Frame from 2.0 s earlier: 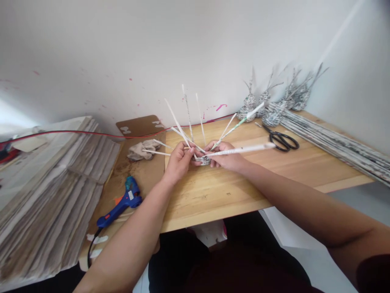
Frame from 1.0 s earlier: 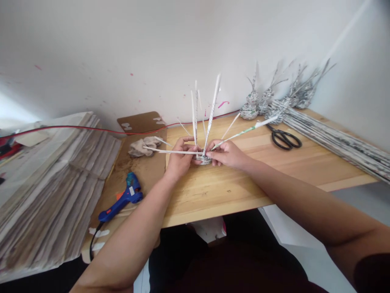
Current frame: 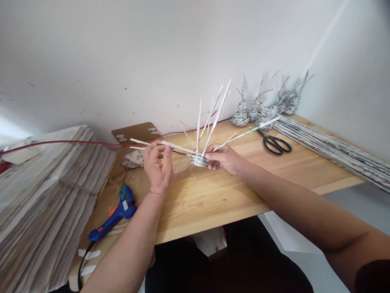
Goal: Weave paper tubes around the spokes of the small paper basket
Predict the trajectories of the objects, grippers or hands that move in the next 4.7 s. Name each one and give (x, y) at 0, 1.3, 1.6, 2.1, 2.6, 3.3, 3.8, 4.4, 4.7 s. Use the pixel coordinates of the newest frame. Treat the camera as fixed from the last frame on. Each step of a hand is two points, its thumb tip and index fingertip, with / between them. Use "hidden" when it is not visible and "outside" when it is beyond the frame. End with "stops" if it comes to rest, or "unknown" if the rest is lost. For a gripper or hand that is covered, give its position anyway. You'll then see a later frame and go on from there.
left hand: (170, 149)/(172, 150) (185, 156)/(191, 156) (187, 156)/(174, 137) (186, 157)/(184, 148) (183, 158)/(186, 147) (185, 158)/(189, 150) (191, 160)/(193, 149) (189, 163)/(193, 151) (199, 165)/(197, 159)

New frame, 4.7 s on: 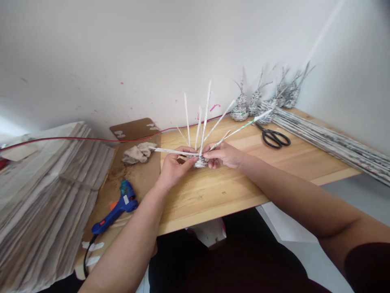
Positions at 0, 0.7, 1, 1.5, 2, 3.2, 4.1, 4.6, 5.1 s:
right hand: (202, 158)/(203, 155) (200, 160)/(201, 158) (200, 162)/(203, 158) (200, 160)/(203, 158) (200, 155)/(206, 154) (198, 159)/(204, 158) (203, 149)/(205, 154) (209, 154)/(207, 159) (203, 157)/(204, 160)

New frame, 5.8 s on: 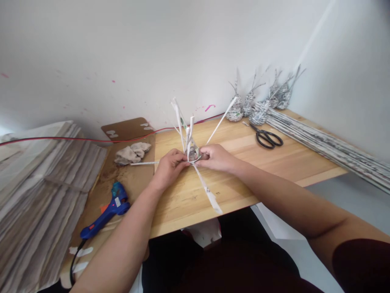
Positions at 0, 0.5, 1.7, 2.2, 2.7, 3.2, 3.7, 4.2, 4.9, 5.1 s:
small woven paper basket with spokes: (193, 154) (194, 154) (189, 154) (192, 153) (192, 154) (191, 155) (192, 152) (191, 149) (188, 161) (189, 161)
left hand: (190, 162)/(192, 162) (190, 162)/(190, 162) (185, 157)/(183, 160) (190, 160)/(192, 161) (189, 160)/(189, 161) (189, 161)/(190, 161) (152, 143)/(153, 138) (161, 144)/(165, 154) (186, 166)/(191, 154) (184, 168)/(187, 154)
right hand: (194, 166)/(198, 163) (194, 165)/(201, 161) (195, 156)/(196, 146) (192, 161)/(194, 161) (194, 161)/(195, 163) (190, 164)/(195, 165) (193, 153)/(201, 157) (196, 147)/(204, 154) (188, 165)/(195, 162) (189, 161)/(195, 160)

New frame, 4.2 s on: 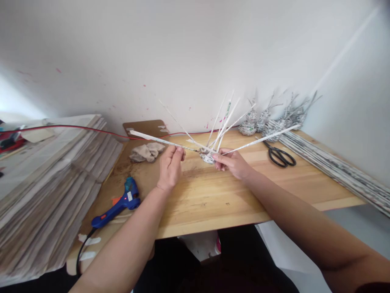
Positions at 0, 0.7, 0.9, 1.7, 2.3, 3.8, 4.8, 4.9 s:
small woven paper basket with spokes: (208, 156) (203, 167) (204, 167) (202, 161) (201, 156) (204, 162) stops
left hand: (180, 147)/(182, 157) (202, 171)/(207, 161) (200, 173)/(203, 161) (199, 153)/(191, 155) (190, 157)/(196, 148) (199, 160)/(198, 161) (198, 168)/(199, 169) (199, 169)/(200, 168)
right hand: (212, 155)/(218, 162) (204, 171)/(209, 169) (204, 167)/(209, 167) (203, 163)/(206, 168) (204, 161)/(206, 164) (205, 161)/(210, 166) (203, 170)/(209, 168) (203, 170)/(209, 169)

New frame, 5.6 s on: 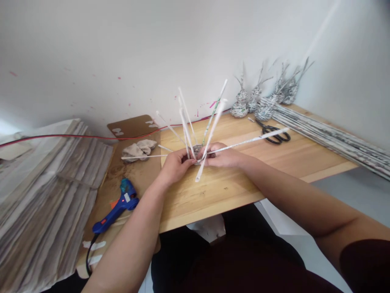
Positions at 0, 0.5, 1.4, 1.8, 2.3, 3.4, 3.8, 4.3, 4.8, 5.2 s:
right hand: (200, 166)/(199, 160) (203, 158)/(195, 155) (199, 159)/(205, 161) (202, 157)/(195, 149) (200, 158)/(198, 159) (204, 158)/(199, 146) (202, 155)/(201, 157) (199, 154)/(201, 156) (198, 159)/(203, 162) (197, 158)/(205, 161)

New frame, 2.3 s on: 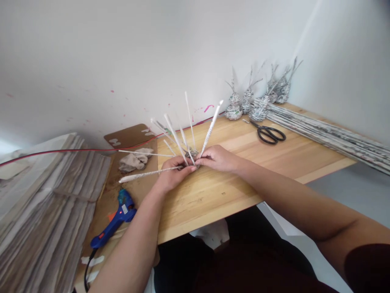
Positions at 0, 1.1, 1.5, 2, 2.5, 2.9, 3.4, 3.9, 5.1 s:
small woven paper basket with spokes: (192, 158) (191, 159) (191, 160) (192, 162) (192, 166) (192, 167) (192, 167) (193, 167) (193, 163)
left hand: (196, 168)/(195, 165) (193, 165)/(192, 164) (195, 165)/(193, 166) (196, 166)/(194, 165) (196, 167)/(191, 163) (191, 170)/(191, 161) (192, 170)/(190, 163) (187, 163)/(188, 164) (187, 158)/(185, 159)
right hand: (196, 163)/(194, 165) (200, 163)/(195, 152) (197, 161)/(197, 163) (195, 160)/(197, 162) (193, 164)/(199, 167) (192, 164)/(201, 166) (192, 167)/(200, 168) (194, 165)/(201, 167) (193, 162)/(200, 163)

